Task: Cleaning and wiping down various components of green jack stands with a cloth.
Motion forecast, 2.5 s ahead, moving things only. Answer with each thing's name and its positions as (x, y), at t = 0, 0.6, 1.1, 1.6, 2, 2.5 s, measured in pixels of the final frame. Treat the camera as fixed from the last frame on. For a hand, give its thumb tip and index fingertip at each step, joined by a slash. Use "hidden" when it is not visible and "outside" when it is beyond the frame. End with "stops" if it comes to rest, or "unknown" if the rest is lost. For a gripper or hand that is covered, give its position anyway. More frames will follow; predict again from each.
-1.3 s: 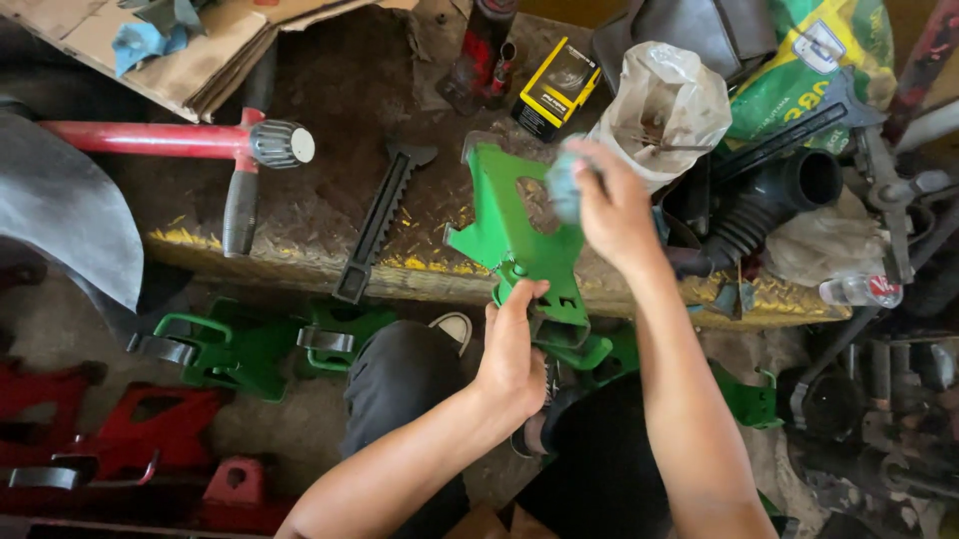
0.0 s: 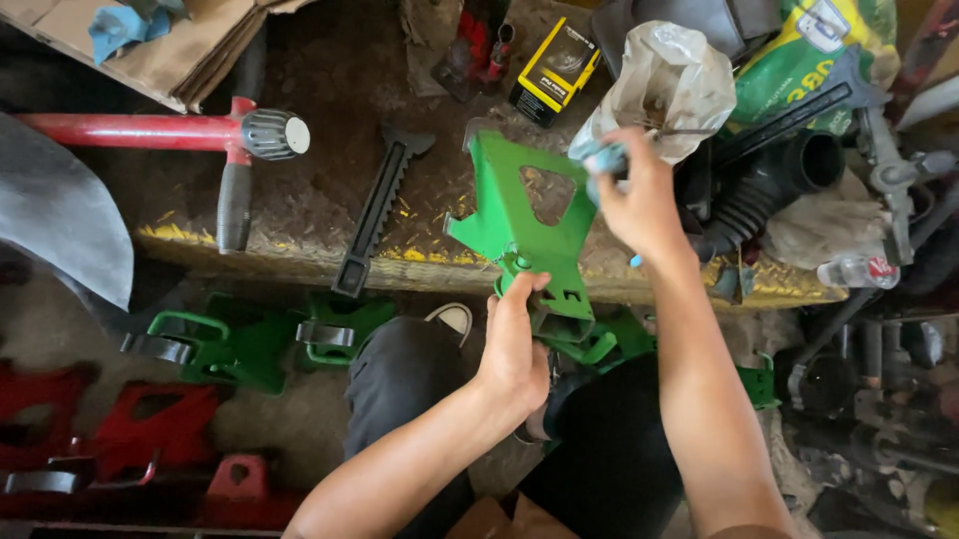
green jack stand: (530, 232) (534, 232) (531, 235) (529, 239) (508, 180) (510, 195)
blue wiping cloth: (602, 162) (584, 143) (536, 171) (510, 180) (565, 124) (566, 160)
left hand: (538, 275)/(530, 273) (538, 277)/(533, 275) (541, 280)/(532, 277) (544, 280)/(529, 273) (590, 305)/(529, 271) (577, 313)/(513, 263)
right hand: (604, 161)/(607, 139) (570, 160)/(577, 134) (542, 171)/(537, 152) (521, 172)/(536, 176) (562, 143)/(549, 125) (572, 163)/(560, 159)

